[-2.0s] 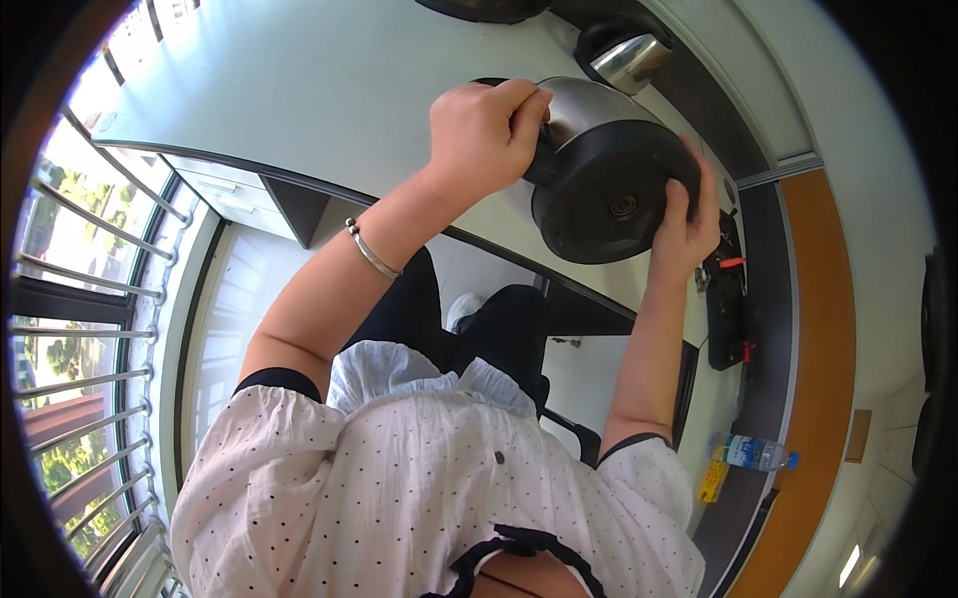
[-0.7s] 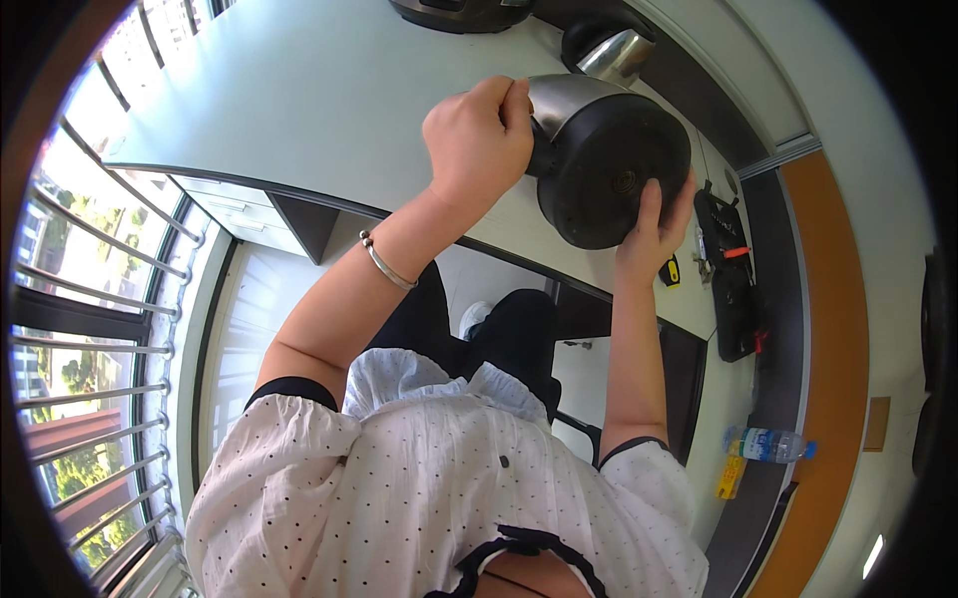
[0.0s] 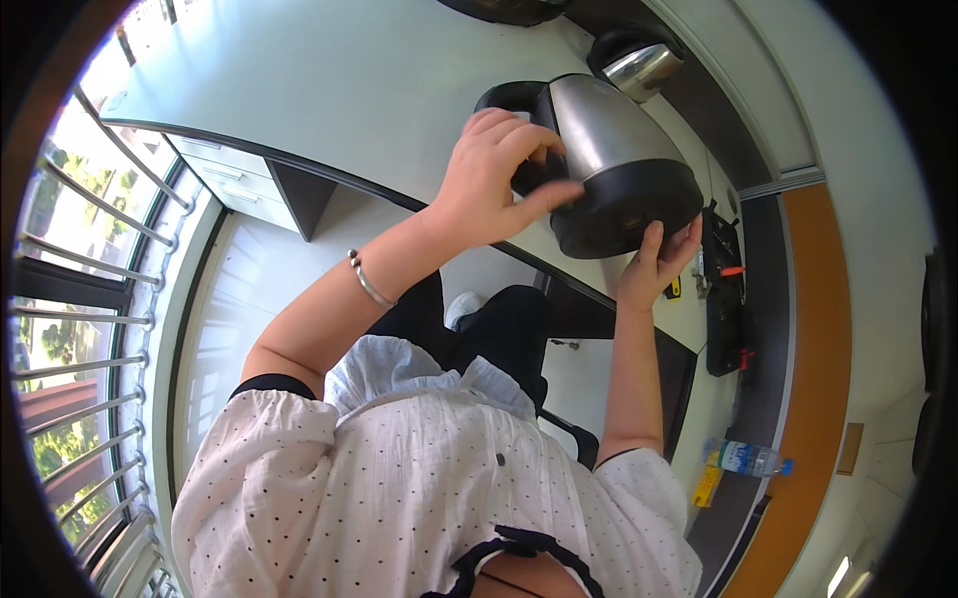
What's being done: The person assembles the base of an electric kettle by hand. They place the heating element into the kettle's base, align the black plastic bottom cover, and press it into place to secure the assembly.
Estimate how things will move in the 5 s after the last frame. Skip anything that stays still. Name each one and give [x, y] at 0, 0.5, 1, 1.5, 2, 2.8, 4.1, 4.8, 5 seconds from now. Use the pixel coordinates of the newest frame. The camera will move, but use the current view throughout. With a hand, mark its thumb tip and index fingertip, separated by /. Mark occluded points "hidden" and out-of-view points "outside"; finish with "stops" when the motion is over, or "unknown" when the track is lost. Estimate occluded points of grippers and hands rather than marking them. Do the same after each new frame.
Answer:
stainless steel electric kettle with black bottom cover: [611, 161] [595, 157] [585, 156] [582, 156] [587, 156] [588, 163] [575, 153] [617, 137] [626, 141]
left hand: [567, 196]/[553, 145] [551, 247]/[529, 164] [510, 220]/[523, 180] [518, 242]/[525, 173] [561, 234]/[536, 162] [509, 216]/[489, 162] [508, 141]/[512, 77] [490, 138]/[493, 100] [506, 147]/[504, 103]
right hand: [654, 223]/[694, 205] [631, 217]/[691, 161] [613, 206]/[648, 141] [608, 207]/[642, 144] [614, 191]/[650, 136] [599, 208]/[661, 162] [539, 220]/[621, 185] [611, 222]/[705, 189] [622, 220]/[705, 189]

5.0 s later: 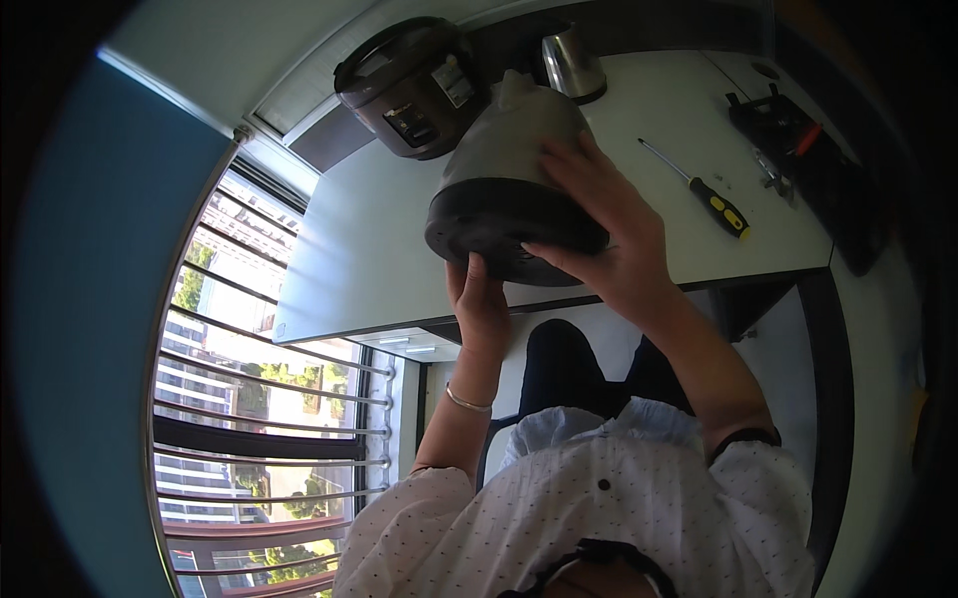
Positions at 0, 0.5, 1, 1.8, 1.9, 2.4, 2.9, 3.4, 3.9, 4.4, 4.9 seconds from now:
stainless steel electric kettle with black bottom cover: [516, 182] [503, 186] [479, 201] [491, 230] [492, 228] [490, 227] [495, 225] [491, 225] [494, 224] stops
left hand: [470, 255]/[463, 222] [482, 246]/[430, 191] [447, 260]/[424, 223] [447, 278]/[452, 261] [446, 278]/[451, 261] [455, 284]/[431, 250] [472, 263]/[433, 199] [453, 261]/[410, 206] [449, 265]/[405, 210] [451, 264]/[407, 207] [480, 266]/[434, 210]
right hand: [537, 246]/[549, 166] [540, 248]/[536, 172] [515, 267]/[492, 177] [527, 279]/[532, 208] [529, 277]/[536, 212] [531, 271]/[544, 228] [530, 267]/[544, 223] [542, 295]/[568, 231] [533, 287]/[563, 236] [537, 290]/[554, 240] [546, 282]/[572, 236]

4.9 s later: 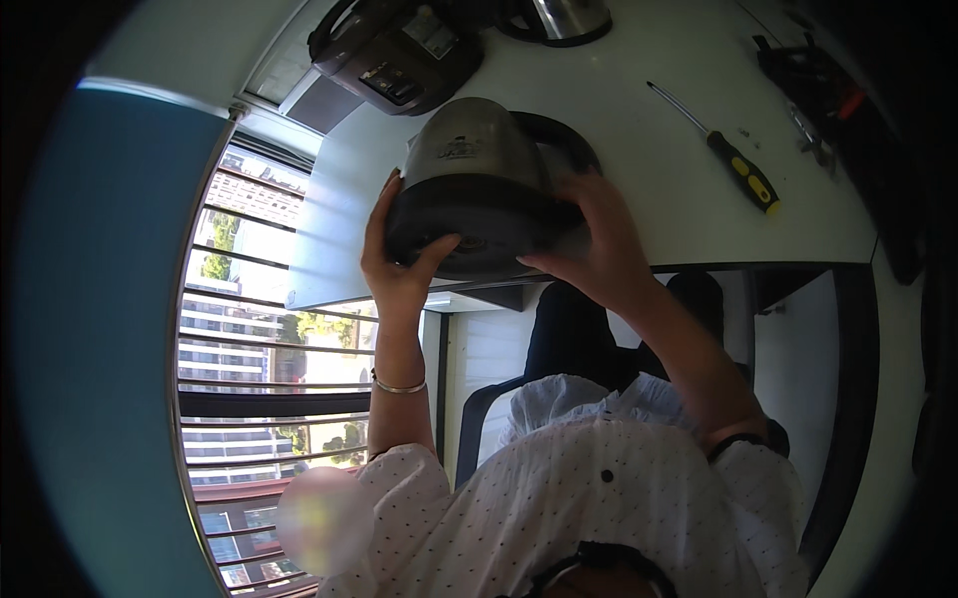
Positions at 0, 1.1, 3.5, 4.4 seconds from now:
stainless steel electric kettle with black bottom cover: [473, 187] [492, 165] [506, 156] [511, 157]
left hand: [455, 237]/[400, 181] [427, 154]/[420, 118] [407, 129]/[430, 101] [418, 130]/[434, 104]
right hand: [529, 253]/[558, 200] [550, 139]/[576, 146] [554, 121]/[600, 127] [568, 121]/[604, 99]

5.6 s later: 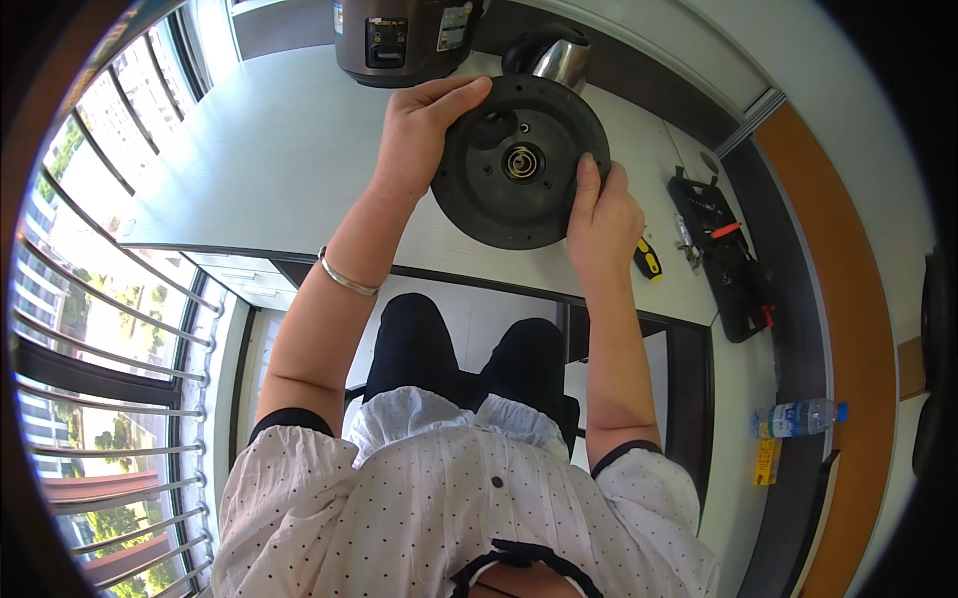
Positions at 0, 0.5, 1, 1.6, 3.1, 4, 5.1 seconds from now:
stainless steel electric kettle with black bottom cover: [521, 160] [520, 162] [512, 163] [514, 160] [515, 165] [523, 165] [532, 188]
left hand: [483, 83]/[489, 82] [480, 85]/[489, 85] [470, 88]/[487, 86] [457, 103]/[469, 83] [454, 88]/[468, 93] [473, 82]/[482, 89] [478, 115]/[481, 108]
right hand: [581, 160]/[595, 176] [575, 158]/[596, 171] [567, 162]/[593, 171] [570, 158]/[596, 170] [573, 161]/[591, 176] [582, 165]/[597, 190] [589, 185]/[605, 191]

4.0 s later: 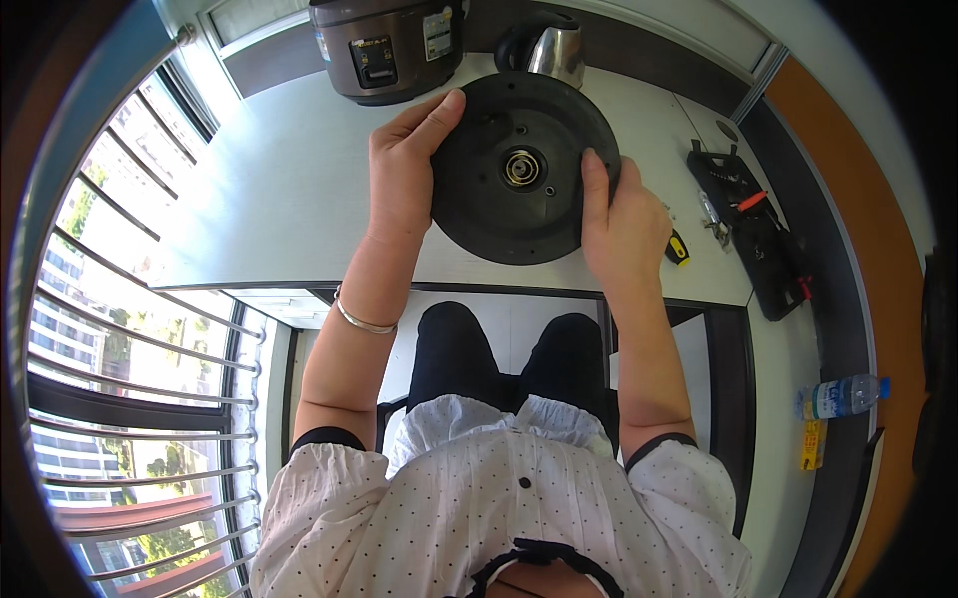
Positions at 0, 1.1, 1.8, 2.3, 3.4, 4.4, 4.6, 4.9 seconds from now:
stainless steel electric kettle with black bottom cover: [522, 167] [535, 190] [535, 184] [531, 183] [531, 189] stops
left hand: [453, 93]/[468, 97] [464, 126]/[470, 117] [457, 118]/[464, 109] [457, 118]/[466, 108] [463, 125]/[467, 110] [454, 148]/[488, 106] [457, 149]/[490, 107] [462, 151]/[493, 109]
right hand: [583, 158]/[606, 181] [594, 178]/[614, 180] [589, 172]/[611, 171] [590, 170]/[608, 170] [599, 173]/[616, 173] [594, 178]/[610, 178] [598, 178]/[611, 176] [592, 188]/[613, 173]

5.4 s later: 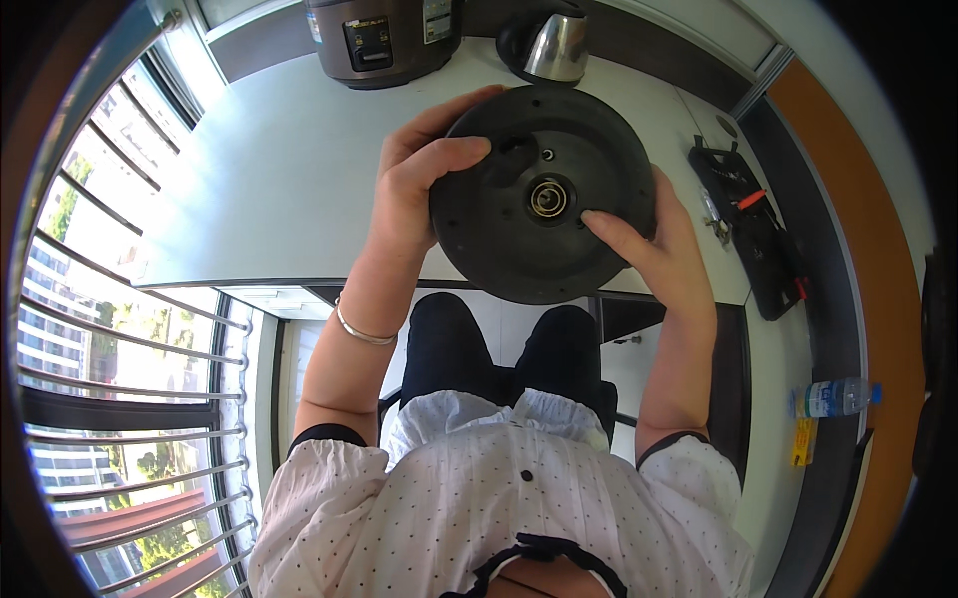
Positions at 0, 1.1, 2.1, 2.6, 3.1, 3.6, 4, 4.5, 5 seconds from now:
stainless steel electric kettle with black bottom cover: [545, 194] [552, 193] [545, 187] [543, 187] [548, 183] [545, 179] stops
left hand: [472, 143]/[504, 96] [501, 143]/[512, 98] [483, 145]/[500, 99] [476, 145]/[493, 98] [481, 139]/[498, 95] [480, 127]/[497, 92] [484, 115]/[502, 98] [474, 114]/[497, 98] [467, 108]/[494, 101]
right hand: [589, 215]/[613, 167] [592, 216]/[611, 162] [589, 206]/[603, 155] [618, 192]/[607, 171] [658, 216]/[642, 198] [602, 274]/[671, 192] [564, 253]/[646, 151] [580, 231]/[641, 154] [584, 228]/[641, 153]

